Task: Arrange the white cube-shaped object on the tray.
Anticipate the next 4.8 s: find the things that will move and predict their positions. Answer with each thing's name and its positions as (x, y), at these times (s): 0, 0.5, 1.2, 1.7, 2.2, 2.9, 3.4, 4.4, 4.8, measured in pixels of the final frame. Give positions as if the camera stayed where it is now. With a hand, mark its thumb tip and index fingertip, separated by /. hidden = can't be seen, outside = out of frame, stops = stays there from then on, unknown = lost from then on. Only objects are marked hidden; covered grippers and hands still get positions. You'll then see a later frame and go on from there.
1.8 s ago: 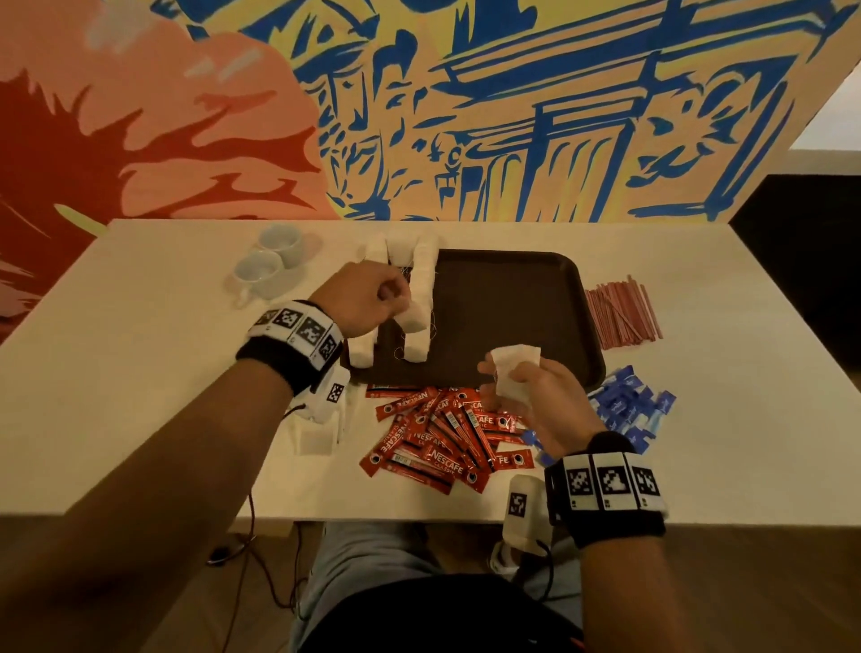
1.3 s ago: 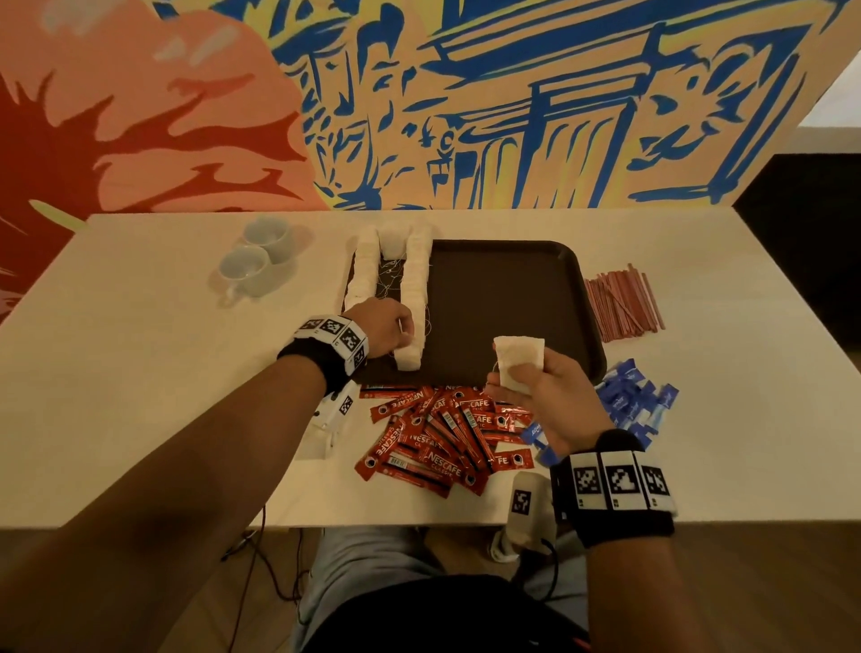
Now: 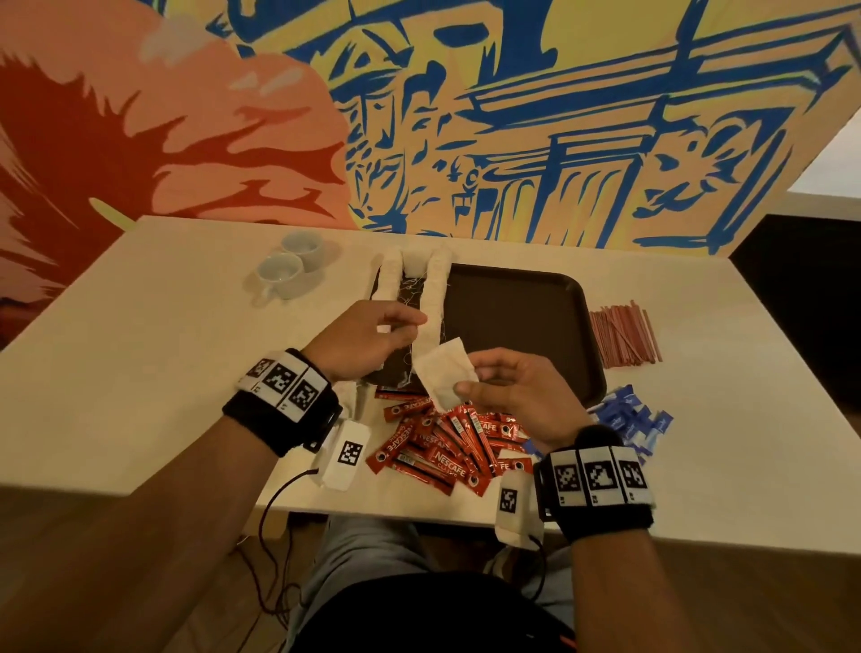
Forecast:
white tea bag: (445, 373) (414, 363) (409, 250) (415, 261) stops
bunch of white tea bags: (302, 367) (302, 367) (302, 367) (302, 367) (302, 367) (307, 386) (323, 383) (384, 363) (380, 366)
small bunch of white tea bags: hidden hidden hidden hidden hidden hidden (302, 400) (311, 359) (332, 398)
left hand: (415, 328)/(428, 320) (412, 350)/(416, 344) (405, 239)/(403, 237) (417, 251)/(419, 250) (413, 255)/(413, 247) (329, 261)/(327, 255) (308, 410)/(305, 378) (308, 353)/(314, 351) (326, 402)/(324, 399)
right hand: (463, 388)/(461, 368) (423, 369)/(429, 353) (344, 418)/(335, 349) (335, 395)/(333, 353) (331, 417)/(328, 364) (322, 413)/(320, 387) (322, 410)/(326, 383) (365, 341)/(367, 352) (360, 352)/(358, 357)

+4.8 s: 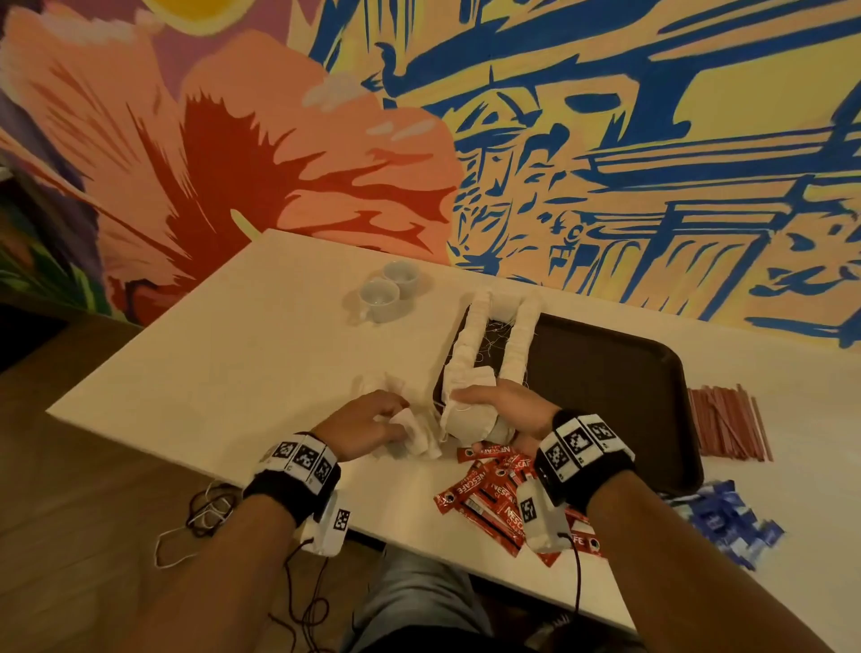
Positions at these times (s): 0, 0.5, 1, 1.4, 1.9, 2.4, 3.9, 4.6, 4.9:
bunch of white tea bags: (471, 409) (477, 399) (499, 410) (516, 420) (506, 417) (508, 410) (532, 421) (585, 363) (602, 360)
small bunch of white tea bags: (416, 429) (434, 458) (421, 416) (410, 381) (462, 342) (497, 389) hidden hidden hidden
white tea bag: hidden hidden hidden hidden hidden hidden hidden (556, 362) (570, 347)
left hand: (410, 432)/(409, 428) (427, 451)/(441, 447) (415, 410)/(420, 404) (404, 371)/(403, 374) (451, 336)/(445, 339) (491, 384)/(484, 381) (519, 427)/(508, 403) (555, 365)/(550, 358) (541, 344)/(544, 334)
right hand: (454, 391)/(450, 395) (451, 392)/(441, 398) (476, 388)/(466, 404) (500, 402)/(492, 402) (486, 398)/(483, 391) (524, 353)/(465, 376) (519, 419)/(504, 412) (569, 340)/(544, 353) (591, 335)/(564, 344)

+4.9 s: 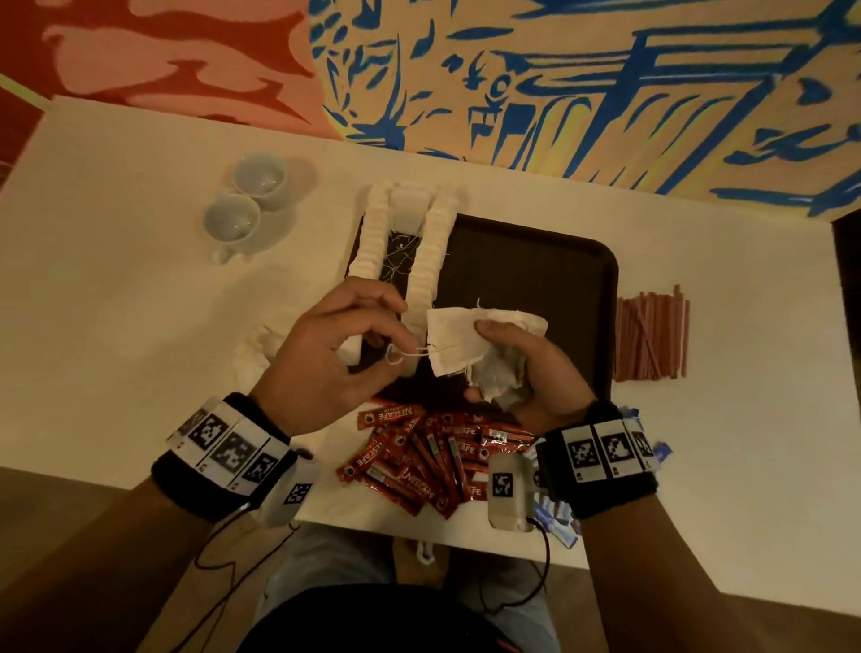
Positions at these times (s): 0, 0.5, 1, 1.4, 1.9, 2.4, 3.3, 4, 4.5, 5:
bunch of white tea bags: (494, 350) (493, 389) (481, 457) (482, 435) (523, 359) (520, 321) (515, 318) (505, 326) (527, 328) (542, 416)
white tea bag: (453, 341) (429, 375) (411, 430) (364, 388) (379, 239) (407, 218) (407, 222) hidden hidden hidden
left hand: (408, 357)/(410, 344) (438, 374)/(439, 345) (403, 451)/(406, 425) (346, 385)/(350, 383) (366, 227)/(364, 230) (403, 210)/(405, 210) (408, 203)/(405, 187) (400, 237)/(406, 237) (410, 216)/(413, 209) (456, 438)/(466, 392)
right hand: (479, 325)/(453, 322) (465, 377)/(448, 361) (455, 433)/(429, 403) (466, 419)/(462, 393) (519, 342)/(512, 330) (517, 299)/(511, 291) (512, 298)/(501, 295) (500, 305)/(493, 295) (529, 310)/(516, 288) (510, 405)/(501, 367)

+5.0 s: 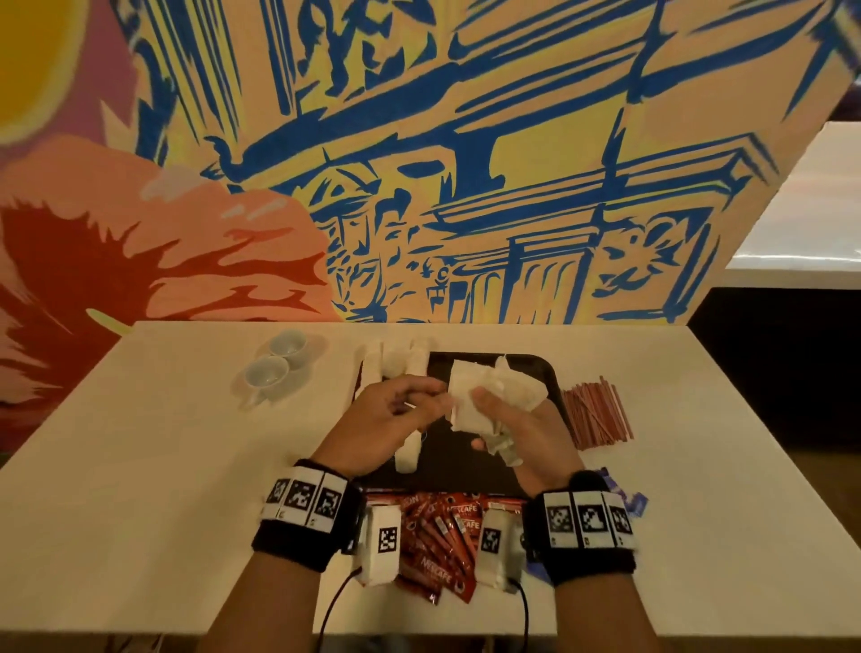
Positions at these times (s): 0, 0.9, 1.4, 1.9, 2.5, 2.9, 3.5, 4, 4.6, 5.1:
bunch of white tea bags: (500, 400) (539, 410) (535, 417) (473, 460) (486, 445) (473, 451) (481, 458) (475, 446) (496, 418) (492, 412)
white tea bag: (468, 394) (409, 403) (383, 389) (427, 463) (429, 434) (416, 447) (437, 442) (425, 424) (383, 340) (395, 362)
left hand: (447, 398)/(450, 387) (414, 413)/(415, 406) (390, 395)/(396, 378) (430, 421)/(440, 426) (401, 413)/(413, 407) (439, 437)/(437, 415) (367, 393)/(377, 406) (429, 419)/(431, 410) (381, 345)/(375, 345) (391, 363)/(391, 352)
right hand: (477, 388)/(470, 381) (525, 384)/(522, 386) (518, 412)/(515, 385) (464, 403)/(428, 433) (458, 420)/(444, 429) (449, 428)/(435, 442) (458, 437)/(449, 455) (453, 422)/(440, 434) (487, 395)/(481, 409) (486, 392)/(477, 408)

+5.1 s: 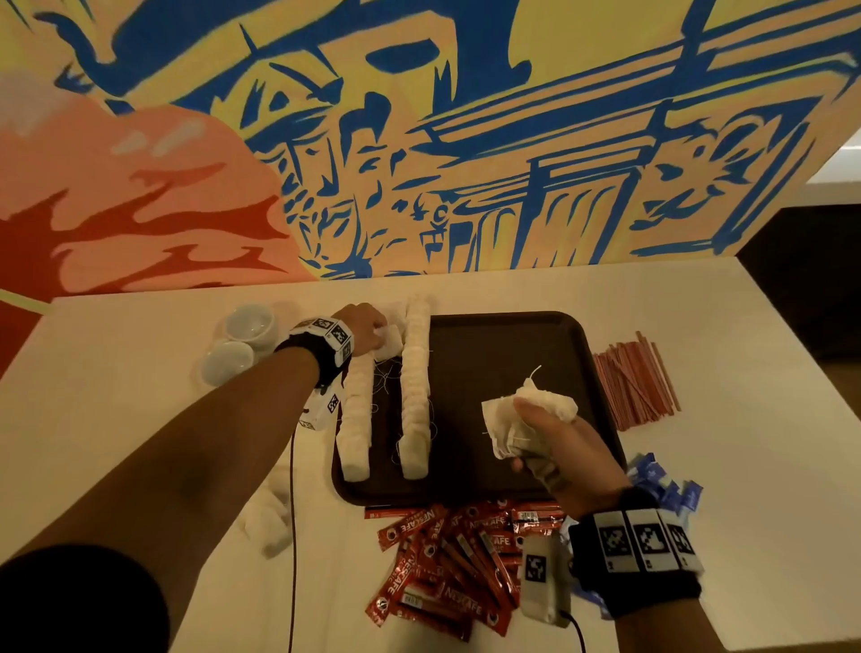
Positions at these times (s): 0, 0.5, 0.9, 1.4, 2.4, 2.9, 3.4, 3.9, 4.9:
bunch of white tea bags: (526, 423) (513, 422) (509, 426) (512, 428) (539, 497) (581, 480) (553, 487) (532, 490) (538, 440)
white tea bag: hidden hidden hidden hidden (487, 497) (449, 469) (436, 469) (459, 477) (380, 336)
left hand: (383, 339)/(382, 322) (384, 317)/(384, 307) (396, 345)/(392, 343) (383, 344)/(390, 346) (484, 494)/(483, 487) (416, 459)/(424, 471) (407, 456)/(409, 463) (431, 465)/(433, 431) (375, 340)/(369, 337)
right hand: (517, 399)/(504, 413) (504, 400)/(489, 412) (501, 399)/(485, 415) (505, 402)/(488, 419) (511, 495)/(494, 470) (555, 470)/(541, 436) (513, 473)/(500, 442) (474, 502)/(481, 485) (509, 418)/(507, 420)

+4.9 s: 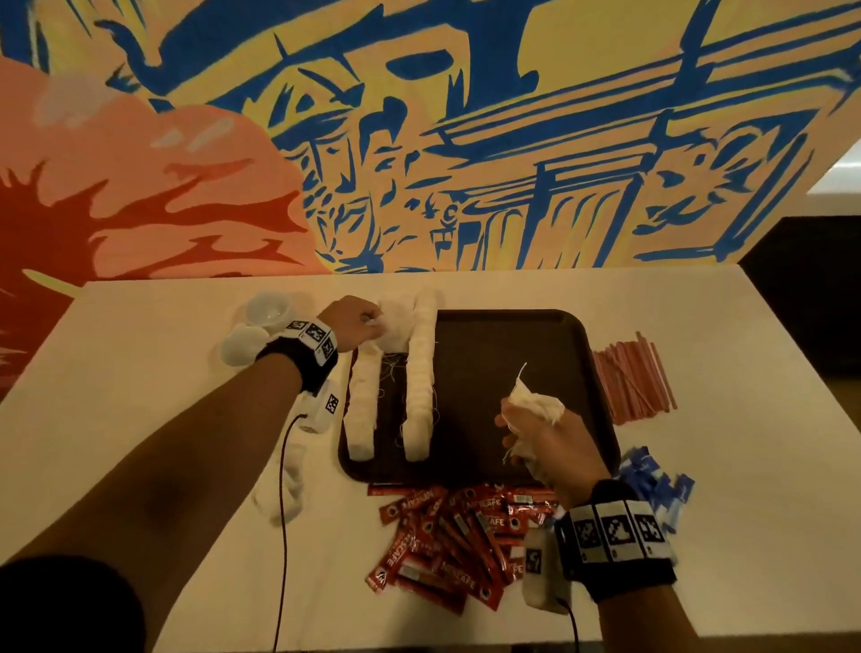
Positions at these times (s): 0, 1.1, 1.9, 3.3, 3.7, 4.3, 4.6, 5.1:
bunch of white tea bags: (533, 421) (522, 420) (520, 448) (511, 495) (497, 499) (527, 460) (523, 440) (510, 423)
white tea bag: (389, 324) (403, 338) (394, 348) (394, 348) (394, 348) hidden hidden hidden
white tea bag: hidden hidden hidden (464, 523) (446, 496) (372, 351) (383, 336) (395, 348)
left hand: (384, 329)/(379, 326) (394, 345)/(394, 350) (381, 377)/(383, 369) (396, 440)/(396, 413) (448, 524)/(452, 493) (368, 348)/(364, 343) (378, 334)/(372, 324) (401, 338)/(398, 330)
right hand: (506, 400)/(505, 403) (500, 398)/(495, 406) (509, 437)/(480, 429) (469, 517)/(470, 475) (461, 514)/(455, 476) (501, 445)/(492, 439) (498, 423)/(488, 421) (489, 409)/(480, 411)

